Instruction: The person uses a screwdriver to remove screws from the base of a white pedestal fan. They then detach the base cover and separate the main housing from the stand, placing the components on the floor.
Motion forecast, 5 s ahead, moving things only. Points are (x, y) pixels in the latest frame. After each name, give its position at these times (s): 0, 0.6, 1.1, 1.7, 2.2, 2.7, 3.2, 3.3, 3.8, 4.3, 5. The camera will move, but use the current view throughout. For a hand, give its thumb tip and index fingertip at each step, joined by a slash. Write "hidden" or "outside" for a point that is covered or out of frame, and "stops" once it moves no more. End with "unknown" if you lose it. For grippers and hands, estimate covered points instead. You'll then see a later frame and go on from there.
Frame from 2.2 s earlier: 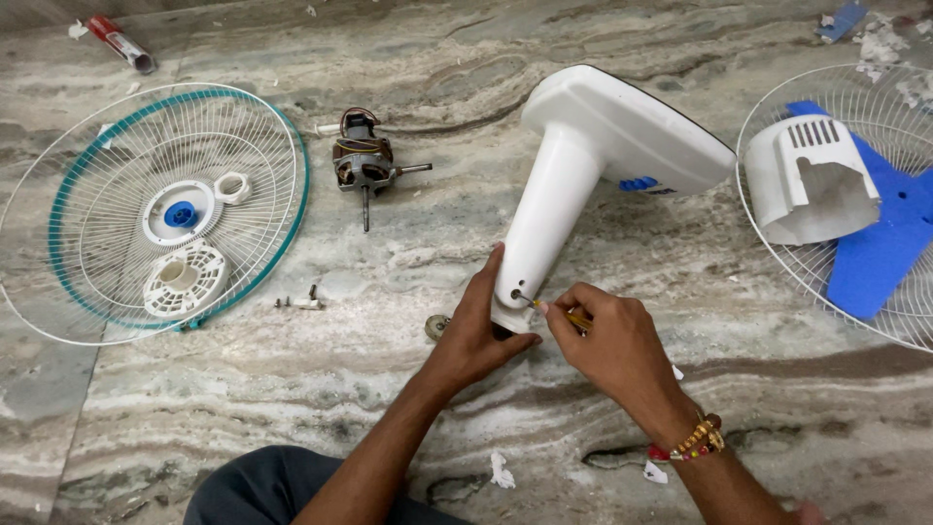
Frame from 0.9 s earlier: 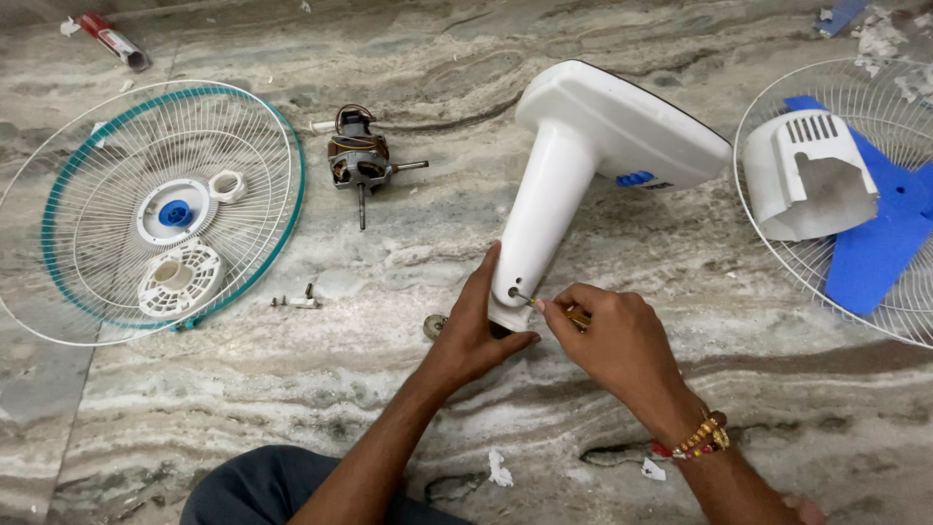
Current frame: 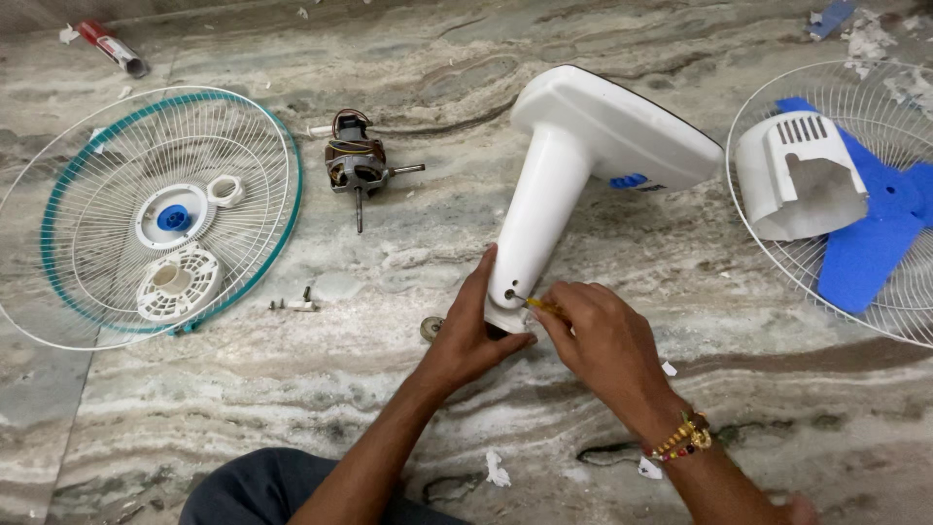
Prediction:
right hand: (536, 316)/(554, 315) (544, 309)/(560, 313) (545, 305)/(559, 334) (538, 312)/(560, 313) (539, 305)/(560, 311) (543, 306)/(565, 317) (541, 315)/(551, 305) (540, 316)/(557, 309) (546, 303)/(564, 314) (546, 304)/(560, 328) (534, 318)/(555, 314)

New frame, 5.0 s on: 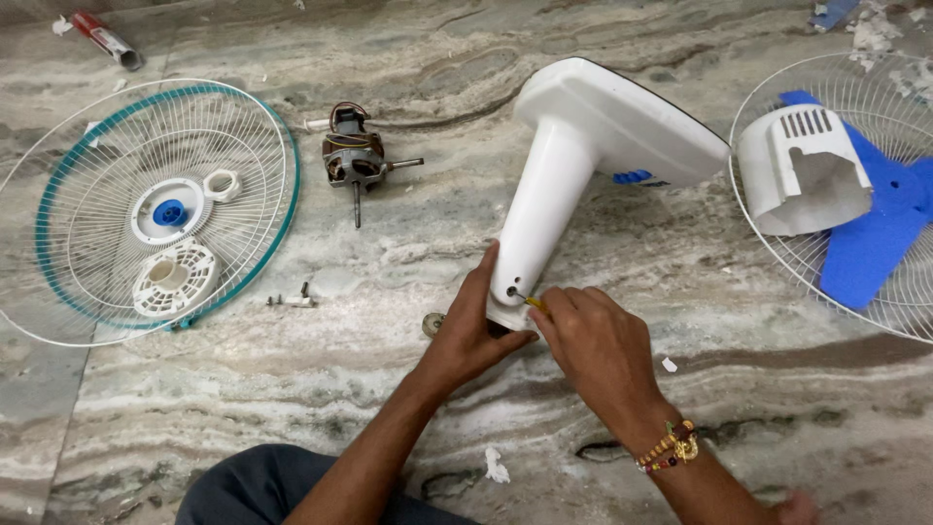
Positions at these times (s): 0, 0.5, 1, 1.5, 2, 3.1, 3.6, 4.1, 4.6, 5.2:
yellow-handled screwdriver: (541, 305) (563, 304) (559, 305) (534, 303) (562, 306) (561, 302) (561, 308) (539, 305) (563, 300) (561, 310)
right hand: (533, 318)/(554, 314) (557, 315)/(562, 301) (550, 312)/(560, 309) (540, 321)/(542, 308) (553, 311)/(562, 303) (553, 313)/(567, 310) (550, 309)/(567, 315) (537, 320)/(550, 308) (557, 309)/(567, 303) (548, 310)/(562, 312)

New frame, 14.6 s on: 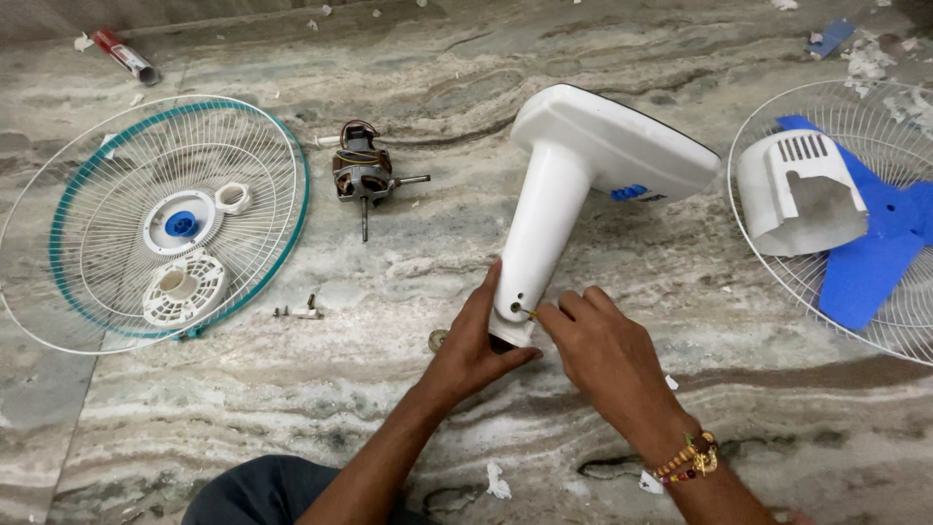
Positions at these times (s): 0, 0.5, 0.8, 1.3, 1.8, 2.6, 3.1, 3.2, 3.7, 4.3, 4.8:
yellow-handled screwdriver: (536, 314) (564, 319) (564, 319) (538, 314) (565, 318) (566, 320) (564, 319) (568, 320) (569, 319) (569, 316) (540, 314)
right hand: (552, 331)/(549, 319) (551, 326)/(562, 319) (550, 321)/(561, 315) (559, 330)/(556, 323) (549, 323)/(561, 315) (552, 324)/(569, 327) (547, 321)/(570, 332) (545, 317)/(566, 327) (550, 320)/(569, 329) (552, 317)/(571, 327) (550, 329)/(554, 313)

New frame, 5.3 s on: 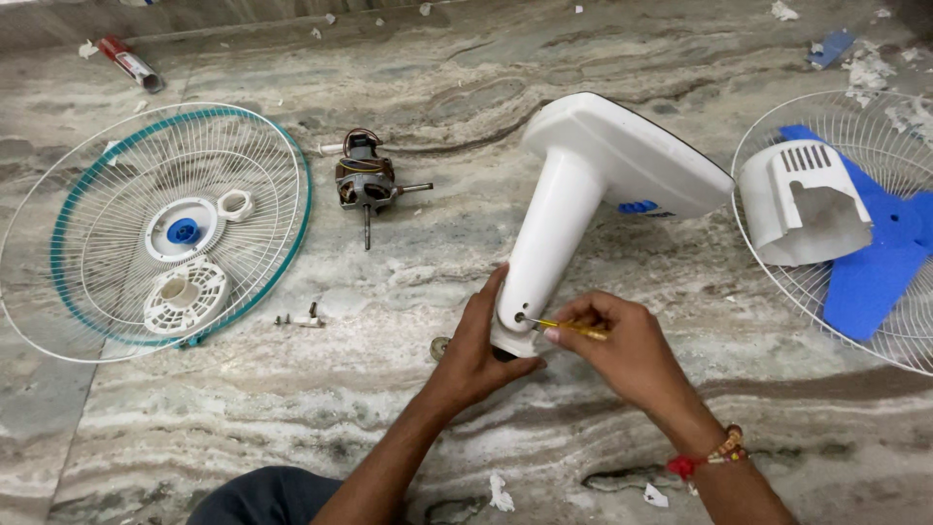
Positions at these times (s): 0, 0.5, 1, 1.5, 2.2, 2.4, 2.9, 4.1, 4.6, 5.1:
white fan stand with base: (583, 193) (568, 187) (563, 200) (599, 221) (663, 248) (659, 244) (667, 265) (636, 243) (620, 236) (652, 232)
yellow-handled screwdriver: (571, 328) (629, 293) (666, 349) hidden hidden hidden (676, 402) stops
left hand: (544, 368)/(502, 262) (534, 356)/(485, 257) (523, 360)/(478, 267) (518, 377)/(501, 283) (503, 354)/(543, 316) (510, 358)/(546, 319) (525, 362)/(515, 292) (523, 360)/(511, 295) (527, 355)/(504, 282) (531, 352)/(512, 282)
right hand: (552, 332)/(560, 327) (633, 278)/(628, 294) (669, 341)/(675, 335) (594, 335)/(610, 314) (605, 308)/(601, 288) (593, 311)/(598, 284) (583, 316)/(596, 286) (558, 344)/(569, 313) (541, 348)/(532, 352) (547, 344)/(538, 347)

